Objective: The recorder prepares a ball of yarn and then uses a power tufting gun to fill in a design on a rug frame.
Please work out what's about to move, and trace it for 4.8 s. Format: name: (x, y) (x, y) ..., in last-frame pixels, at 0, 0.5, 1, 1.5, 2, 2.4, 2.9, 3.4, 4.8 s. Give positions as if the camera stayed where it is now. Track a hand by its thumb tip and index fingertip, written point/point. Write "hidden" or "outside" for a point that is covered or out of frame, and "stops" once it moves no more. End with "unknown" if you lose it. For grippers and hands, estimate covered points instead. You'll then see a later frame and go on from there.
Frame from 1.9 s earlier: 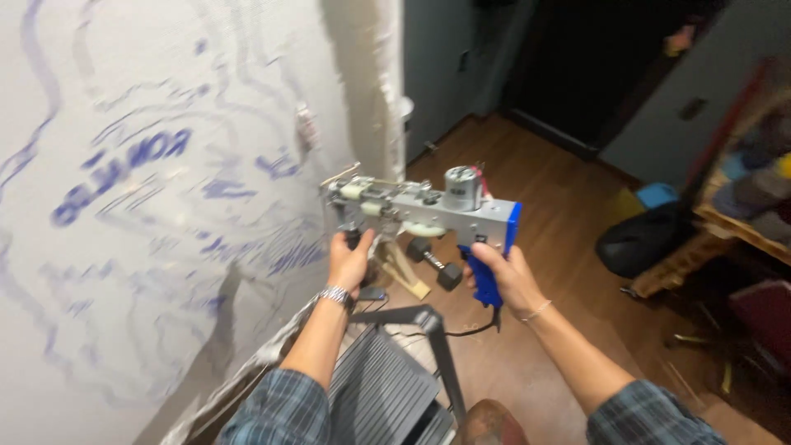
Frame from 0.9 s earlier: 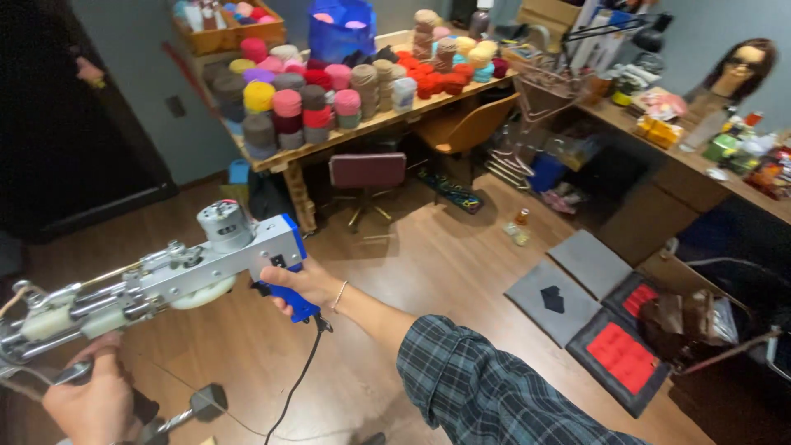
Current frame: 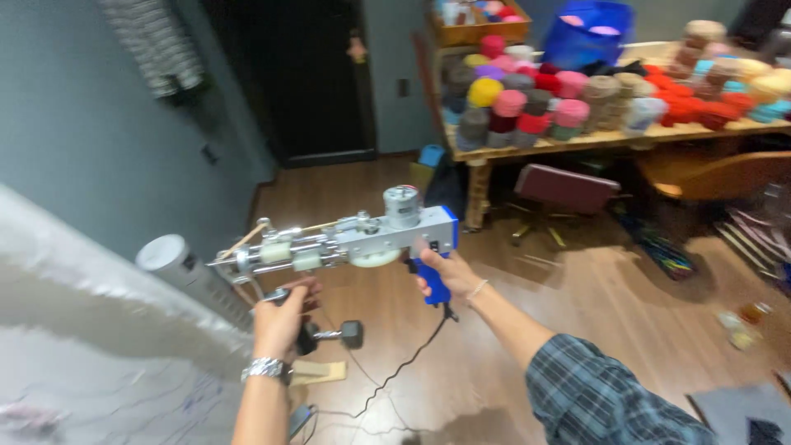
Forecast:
silver and blue tufting gun: (368, 241) (323, 249) (267, 249) (189, 280) outside outside outside outside outside
left hand: (303, 285)/(311, 281) (275, 309)/(279, 308) (228, 323)/(230, 319) (158, 386)/(168, 384) outside outside outside outside outside
right hand: (424, 253)/(416, 261) (376, 249)/(370, 256) (321, 247)/(323, 256) (257, 269)/(249, 275) (40, 409)/(87, 401) outside outside outside outside

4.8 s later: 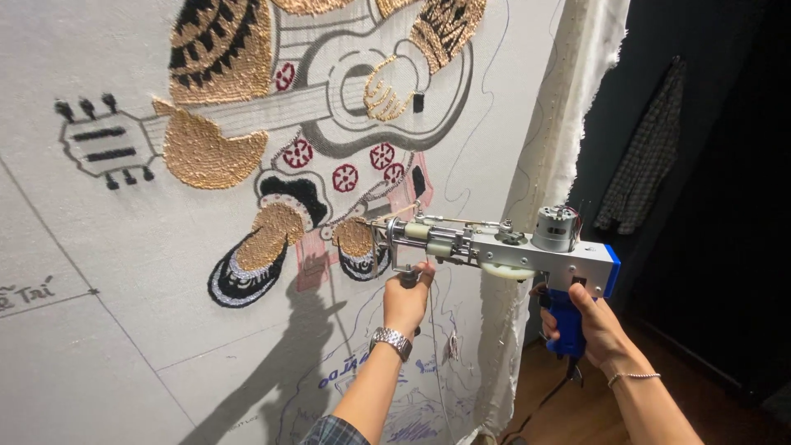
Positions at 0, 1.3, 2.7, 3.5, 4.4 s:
silver and blue tufting gun: (509, 255) (470, 173) (525, 114) (531, 115) (534, 110)
left hand: (434, 266)/(424, 265) (413, 200)/(414, 201) (439, 144)/(443, 150) (441, 148)/(445, 155) (447, 151)/(446, 159)
right hand: (577, 287)/(538, 296) (518, 177)/(510, 195) (576, 125)/(561, 154) (582, 128)/(562, 162) (588, 115)/(568, 150)

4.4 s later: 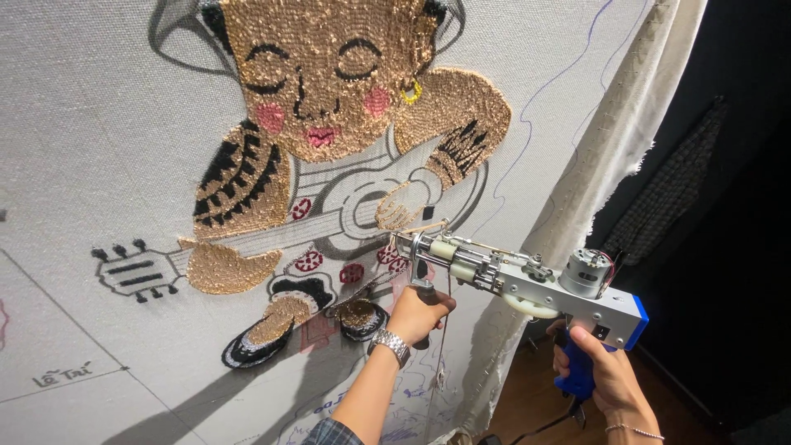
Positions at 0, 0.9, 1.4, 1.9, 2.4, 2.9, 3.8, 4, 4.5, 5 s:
silver and blue tufting gun: (531, 289) (499, 294) (520, 295) (515, 287) (515, 286) (500, 280) (469, 273) (466, 274) stops
left hand: (453, 304)/(452, 304) (436, 288)/(432, 290) (447, 285)/(439, 278) (444, 271)/(435, 267) (442, 267)/(433, 262) (435, 263)/(428, 258) (414, 250)/(411, 246) stops
right hand: (573, 326)/(554, 332) (563, 333)/(531, 330) (553, 350)/(545, 353) (544, 347)/(527, 338) (542, 345)/(527, 340) (523, 338)/(510, 326) (475, 332)/(480, 343) (475, 333)/(481, 346) (468, 339)/(474, 346) (464, 337)/(469, 347)

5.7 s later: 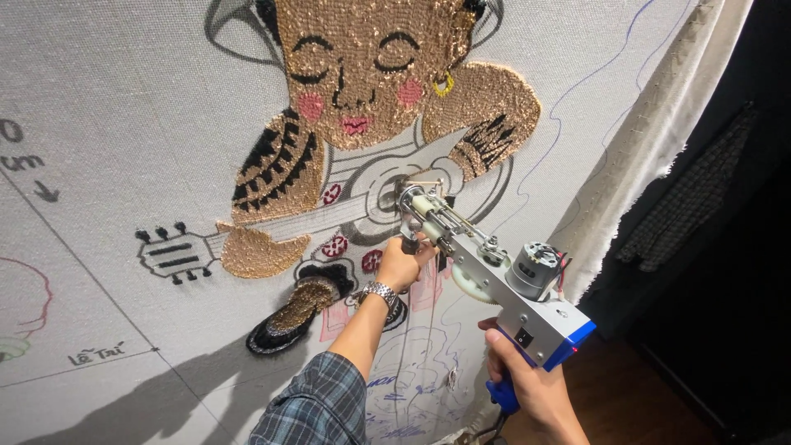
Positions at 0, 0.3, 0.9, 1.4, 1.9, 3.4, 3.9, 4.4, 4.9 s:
silver and blue tufting gun: (487, 272) (518, 278) (546, 282) (556, 284) (548, 283) (537, 285) stops
left hand: (437, 248)/(432, 247) (453, 259)/(450, 258) (468, 253)/(462, 262) (423, 217)/(408, 212) (401, 189)/(398, 189) (397, 205)/(391, 208) (402, 203)/(390, 204) (407, 221)/(397, 223) (404, 214)/(398, 216)
right hand: (490, 336)/(484, 333) (539, 341)/(523, 325) (570, 346)/(553, 346) (577, 348)/(555, 328) (571, 347)/(550, 329) (561, 347)/(541, 332) (560, 347)/(541, 332) (565, 348)/(555, 347) (564, 348)/(542, 336)

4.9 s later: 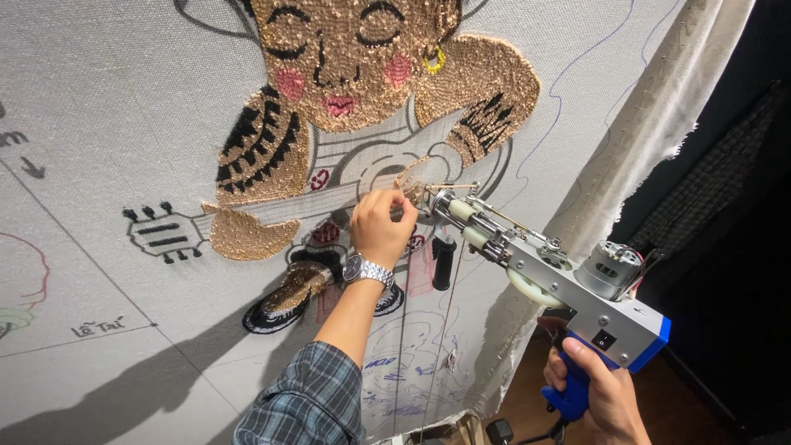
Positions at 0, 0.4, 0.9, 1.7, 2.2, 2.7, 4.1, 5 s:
silver and blue tufting gun: (546, 276) (545, 276) (546, 277) (523, 272) (523, 274) (503, 264) (515, 263) (565, 277)
left hand: (405, 201)/(400, 204) (411, 192)/(397, 197) (404, 202)/(398, 206) (425, 247)/(420, 251) (426, 248)/(422, 253) (434, 251)/(431, 248) (451, 246)/(444, 231) (442, 207)/(412, 197)
right hand: (567, 340)/(545, 327) (567, 338)/(546, 323) (568, 342)/(547, 328) (548, 337)/(530, 321) (547, 336)/(528, 321) (525, 325)/(516, 315) (535, 328)/(517, 315) (589, 348)/(559, 325)

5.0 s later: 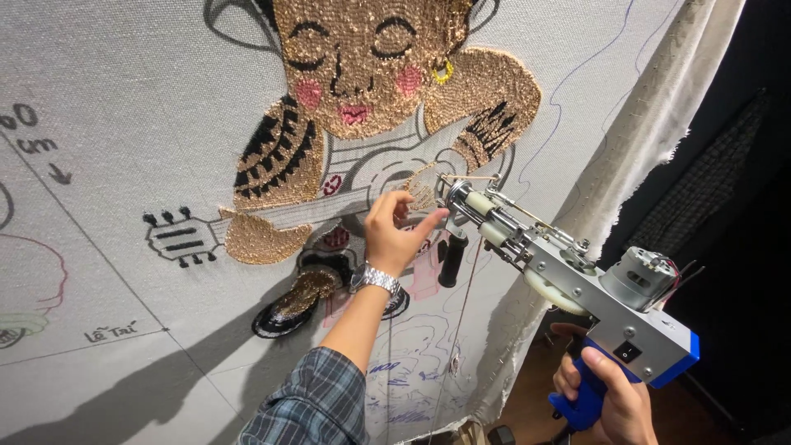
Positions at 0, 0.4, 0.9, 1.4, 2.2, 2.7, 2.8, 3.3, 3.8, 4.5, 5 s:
silver and blue tufting gun: (565, 281) (564, 281) (561, 281) (540, 283) (536, 283) (536, 282) (536, 283) (522, 275) (493, 265) (493, 261) (528, 272)
left hand: (443, 212)/(414, 202) (409, 200)/(406, 194) (405, 199)/(400, 200) (408, 219)/(398, 221) (457, 266)/(441, 245) (460, 263)/(457, 270) (461, 264)/(458, 270) (457, 256)/(453, 257) (442, 246)/(438, 239) (444, 235)/(437, 234) (459, 251)/(445, 229)
right hand: (589, 351)/(559, 328) (585, 348)/(558, 331) (582, 346)/(553, 330) (567, 348)/(551, 344) (561, 350)/(541, 334) (563, 348)/(543, 341) (562, 348)/(546, 343) (547, 339)/(531, 325) (507, 326)/(498, 324) (503, 321)/(496, 327) (552, 339)/(526, 325)

